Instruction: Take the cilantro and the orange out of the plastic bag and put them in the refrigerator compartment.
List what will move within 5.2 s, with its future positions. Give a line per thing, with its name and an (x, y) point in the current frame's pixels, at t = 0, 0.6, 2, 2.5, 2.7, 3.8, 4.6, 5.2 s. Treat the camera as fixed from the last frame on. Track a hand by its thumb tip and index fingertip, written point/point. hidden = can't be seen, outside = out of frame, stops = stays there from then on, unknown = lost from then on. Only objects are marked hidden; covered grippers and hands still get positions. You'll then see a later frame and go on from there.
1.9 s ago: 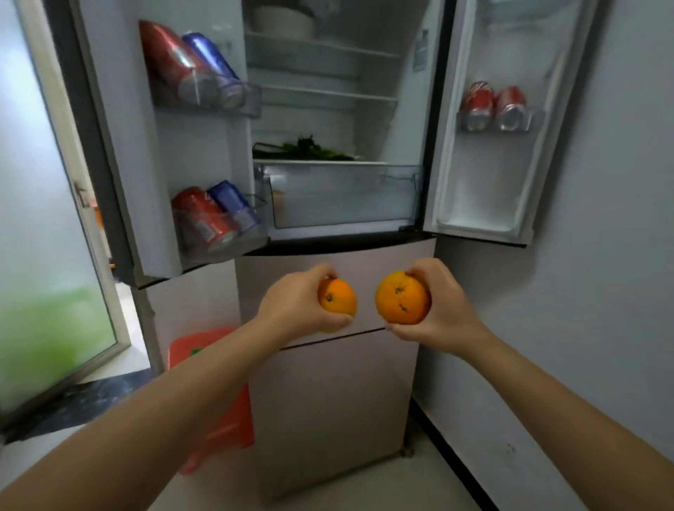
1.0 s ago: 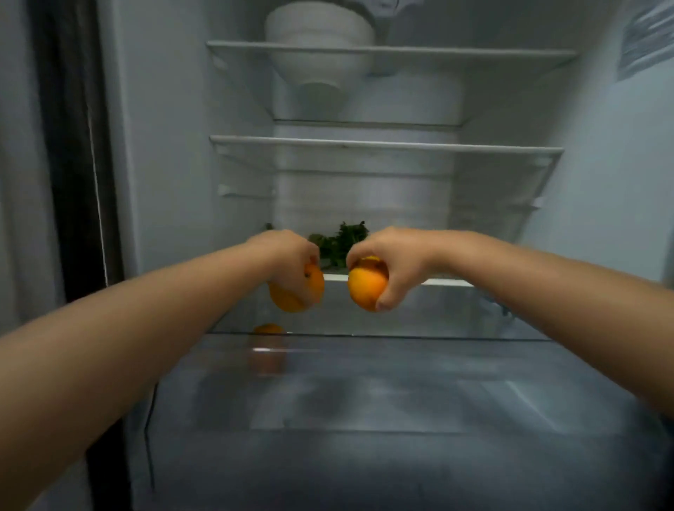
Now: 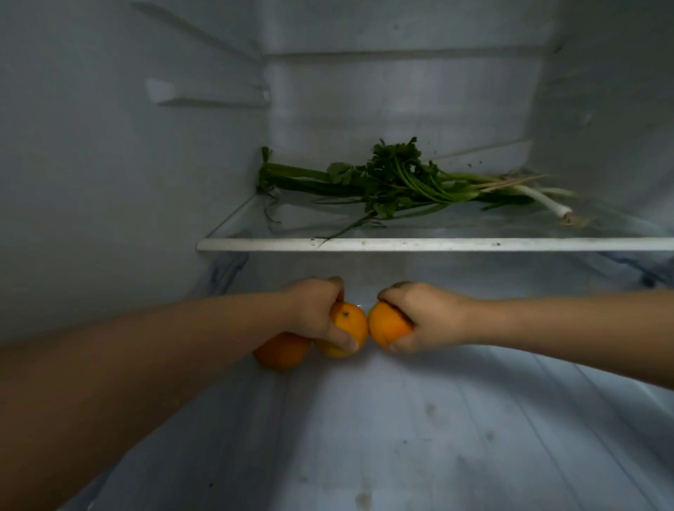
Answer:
left hand: (354, 345)/(341, 300) (368, 289)/(364, 272) unknown
right hand: (382, 345)/(379, 309) (425, 341)/(416, 310) unknown

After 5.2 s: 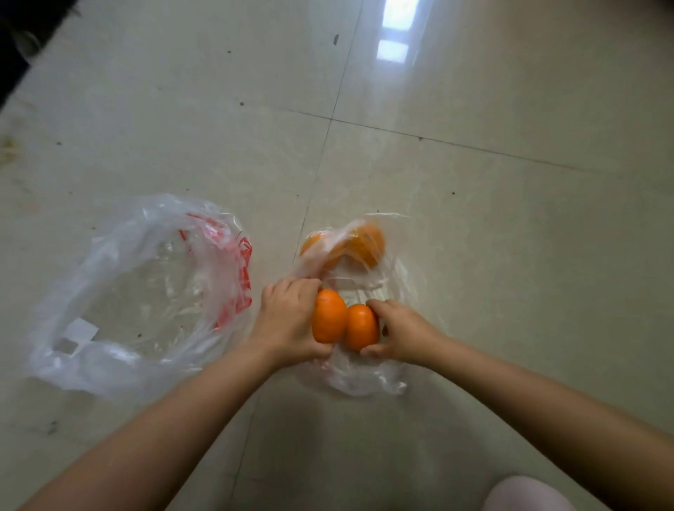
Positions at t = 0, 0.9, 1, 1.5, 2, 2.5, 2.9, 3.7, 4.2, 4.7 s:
orange: (326, 316) (336, 264) (373, 237) hidden hidden hidden hidden hidden hidden hidden
orange: (361, 327) (445, 271) (520, 257) hidden hidden hidden hidden hidden hidden hidden
left hand: (340, 346)/(320, 297) (354, 303)/(327, 221) (406, 295)/(358, 181) unknown
right hand: (358, 351)/(361, 306) (436, 304)/(448, 227) (498, 308)/(495, 172) unknown

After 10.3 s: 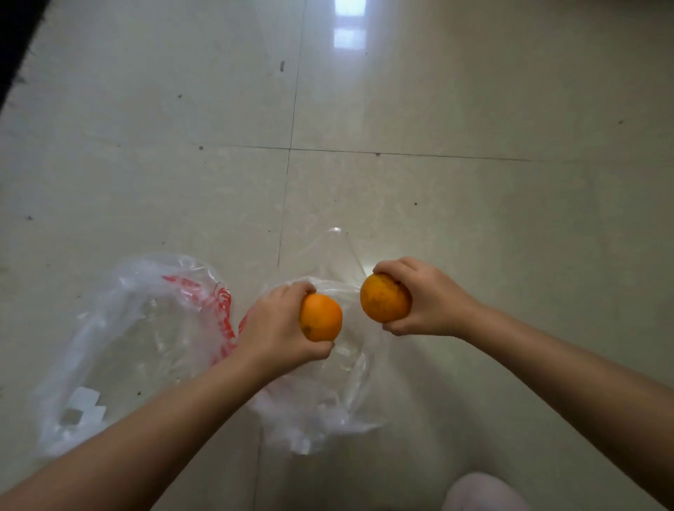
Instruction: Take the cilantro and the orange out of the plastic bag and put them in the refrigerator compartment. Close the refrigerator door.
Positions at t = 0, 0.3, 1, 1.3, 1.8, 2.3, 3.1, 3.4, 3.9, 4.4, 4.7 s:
orange: (320, 317) (366, 185) hidden hidden hidden hidden hidden hidden hidden hidden hidden
blemished orange: (385, 297) (539, 200) hidden hidden hidden hidden hidden hidden hidden hidden hidden
left hand: (332, 336)/(318, 281) (419, 249)/(341, 110) unknown
right hand: (379, 322)/(368, 263) (515, 268)/(513, 120) unknown

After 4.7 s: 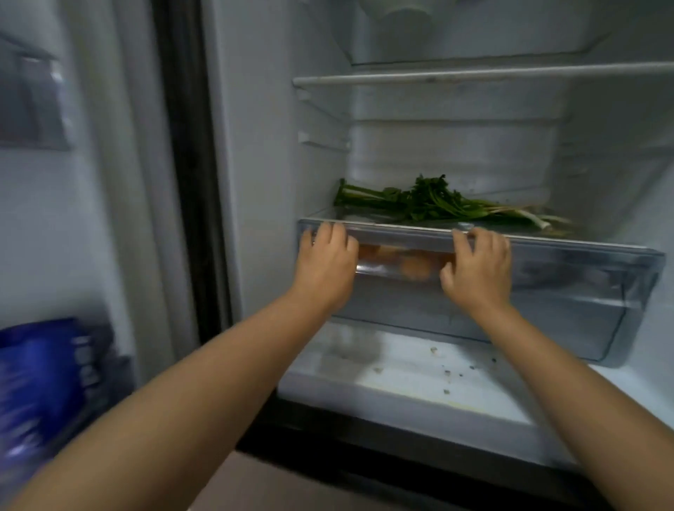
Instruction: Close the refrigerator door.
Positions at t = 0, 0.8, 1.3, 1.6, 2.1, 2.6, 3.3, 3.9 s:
clear refrigerator drawer: (463, 293) (456, 269) (456, 269) (456, 269) (456, 269) (456, 269) hidden hidden
refrigerator door with red and blue cans: (68, 211) (68, 211) (167, 184) (259, 182) (318, 183) stops
right hand: (459, 267)/(463, 241) outside outside unknown

